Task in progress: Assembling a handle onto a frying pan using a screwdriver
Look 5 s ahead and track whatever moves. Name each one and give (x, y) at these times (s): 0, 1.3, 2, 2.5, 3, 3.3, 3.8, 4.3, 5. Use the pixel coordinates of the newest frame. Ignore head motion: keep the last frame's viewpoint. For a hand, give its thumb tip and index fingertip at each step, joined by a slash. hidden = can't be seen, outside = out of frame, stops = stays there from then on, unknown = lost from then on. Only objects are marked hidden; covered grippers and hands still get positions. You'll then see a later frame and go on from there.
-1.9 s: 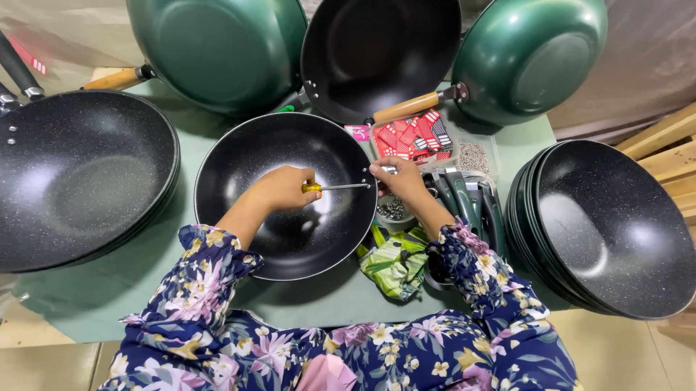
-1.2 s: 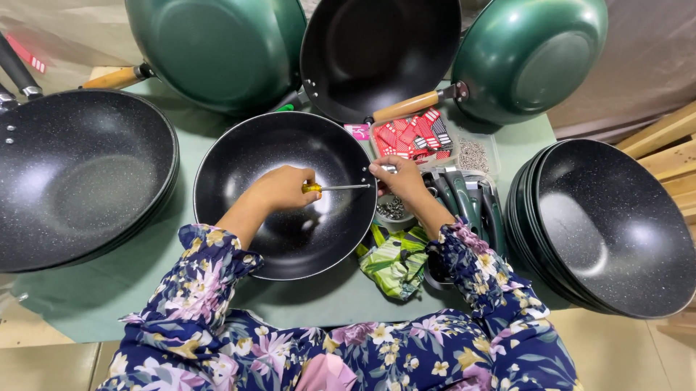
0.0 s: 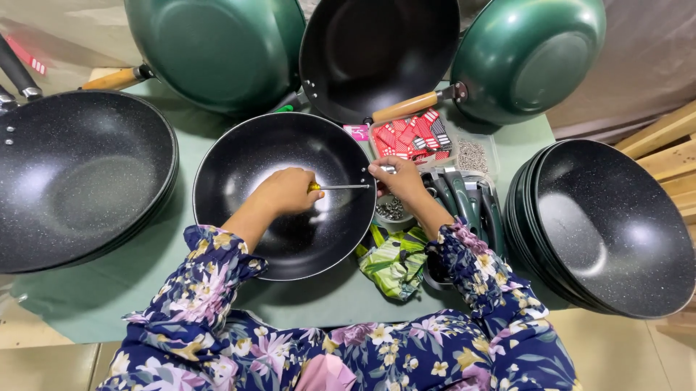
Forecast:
yellow-handled screwdriver: (320, 187) (326, 186) (324, 192) (330, 191) (389, 224) (402, 238) (391, 275) (394, 274) (391, 258)
left hand: (320, 192)/(311, 189) (322, 189)/(321, 186) (322, 202)/(322, 190) (339, 199)/(330, 190) (401, 230)/(391, 220) (410, 248)/(395, 239) (407, 259)/(392, 245) (410, 242)/(401, 233) (417, 238)/(419, 223)
right hand: (370, 167)/(372, 164) (370, 167)/(373, 163) (370, 167)/(376, 160) (378, 173)/(383, 163) (416, 177)/(414, 166) (427, 205)/(417, 196) (432, 208)/(426, 201) (467, 199)/(459, 194) (427, 251)/(433, 230)

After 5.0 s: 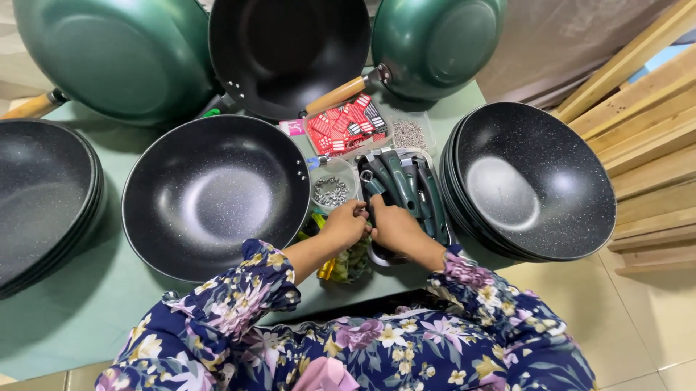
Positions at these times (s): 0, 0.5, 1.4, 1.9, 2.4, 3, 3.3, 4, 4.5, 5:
black cylindrical pan handle: (377, 223) (361, 194) (289, 176) (280, 171) (281, 166) (295, 178) (295, 178) (295, 175) (295, 174) (284, 172)
left hand: (360, 219)/(363, 205) (361, 180)/(344, 172) (313, 186)/(308, 158) (312, 181)/(302, 154) (261, 152)/(268, 156) (292, 177)/(306, 187) (294, 176)/(307, 187) (295, 179)/(309, 192) (295, 179)/(308, 189) (275, 163)/(287, 163)
right hand: (373, 230)/(378, 209) (364, 210)/(363, 172) (295, 186)/(299, 169) (293, 179)/(301, 158) (291, 181)/(301, 158) (288, 186)/(295, 163) (287, 185)/(294, 161) (287, 184)/(295, 158) (287, 185)/(295, 158) (286, 188)/(289, 163)

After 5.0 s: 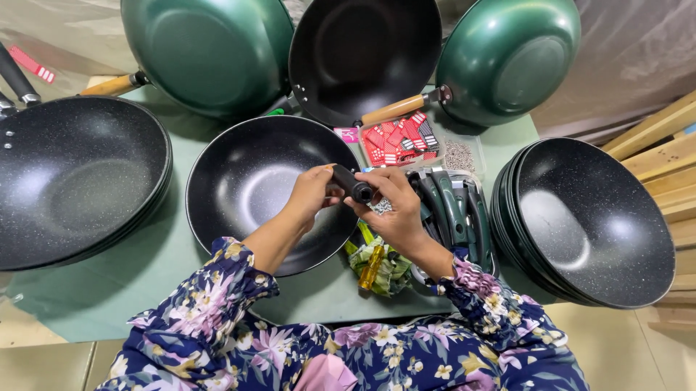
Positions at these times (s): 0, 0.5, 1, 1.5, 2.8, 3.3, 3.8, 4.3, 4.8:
black cylindrical pan handle: (351, 184) (356, 189) (353, 186) (351, 186) (368, 201) (368, 200) (368, 200) (367, 181) (358, 186)
left hand: (330, 171)/(339, 171) (341, 181)/(348, 178) (334, 174)/(340, 169) (333, 172)/(340, 167) (371, 179)/(368, 177) (370, 179)/(370, 181) (375, 184)/(369, 171) (359, 200)/(360, 176) (348, 195)/(358, 172)
right hand: (350, 199)/(358, 176) (350, 198)/(359, 176) (349, 199)/(358, 176) (347, 201)/(355, 179) (368, 171)/(361, 182) (367, 173)/(361, 188) (373, 168)/(366, 171) (363, 188)/(374, 160) (350, 196)/(358, 176)

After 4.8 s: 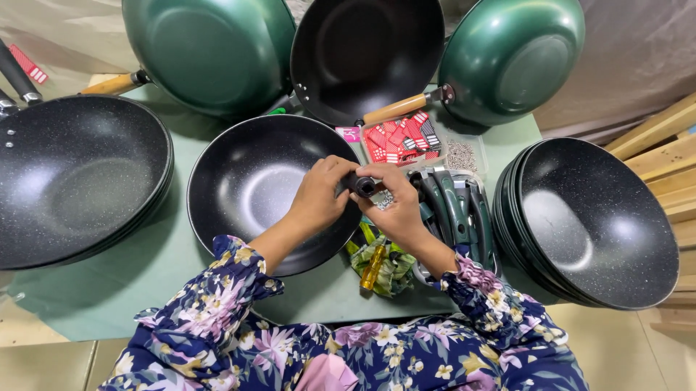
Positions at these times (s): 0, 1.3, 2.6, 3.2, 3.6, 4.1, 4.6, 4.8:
black cylindrical pan handle: (359, 184) (356, 187) (372, 188) (370, 199) (371, 200) (370, 197) (361, 182) (356, 184)
left hand: (348, 192)/(359, 170) (348, 187)/(361, 168) (375, 183)/(360, 167) (373, 176)/(373, 176) (372, 176)/(374, 178) (374, 181)/(369, 171) (354, 201)/(359, 178) (347, 195)/(354, 173)
right hand: (351, 194)/(359, 173) (348, 194)/(355, 178) (384, 165)/(390, 146) (374, 170)/(364, 170) (374, 170)/(363, 169) (377, 169)/(374, 160) (358, 191)/(377, 148) (353, 196)/(365, 158)

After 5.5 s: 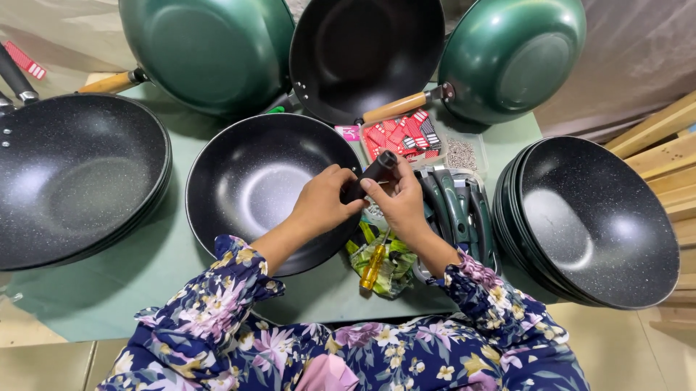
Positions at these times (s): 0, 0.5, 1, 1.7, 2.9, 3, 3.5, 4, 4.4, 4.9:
black cylindrical pan handle: (369, 177) (370, 177) (369, 174) (354, 187) (360, 178) (362, 177) (368, 175) (369, 178) (372, 187) (371, 191)
left hand: (360, 204)/(355, 183) (371, 200)/(361, 190) (367, 201)/(360, 189) (344, 194)/(353, 171) (351, 196)/(355, 175) (353, 198)/(355, 176) (365, 201)/(354, 184) (370, 205)/(356, 187) (374, 196)/(367, 196) (371, 179)/(362, 175)
right hand: (364, 181)/(381, 151) (369, 176)/(381, 151) (369, 179)/(379, 151) (352, 196)/(352, 174) (358, 188)/(367, 159) (362, 185)/(369, 155) (372, 178)/(379, 151) (371, 178)/(382, 149) (377, 172)/(388, 147) (381, 167)/(379, 158)

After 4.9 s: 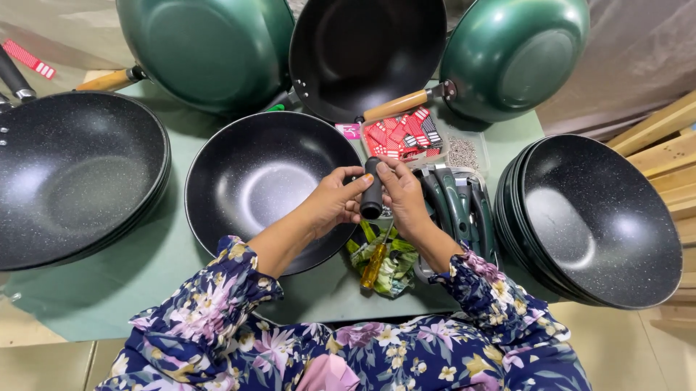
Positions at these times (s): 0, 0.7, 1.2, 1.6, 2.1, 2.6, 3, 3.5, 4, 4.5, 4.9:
black cylindrical pan handle: (372, 189) (373, 194) (374, 194) (373, 194) (373, 191) (437, 137) (418, 154) (414, 157) (411, 160) stops
left hand: (372, 178)/(362, 173) (370, 177)/(359, 174) (369, 177)/(359, 174) (370, 177)/(361, 172) (375, 200)/(361, 156) (367, 187)/(367, 167) (371, 183)/(368, 159) (376, 177)/(377, 161) stops
right hand: (381, 165)/(380, 156) (377, 166)/(369, 167) (376, 165)/(367, 167) (376, 166)/(367, 168) (370, 176)/(374, 160) (423, 134)/(443, 113) (414, 165)/(409, 144) (411, 165)/(402, 150) (410, 167)/(399, 154) (409, 165)/(397, 154) (405, 169)/(393, 156)

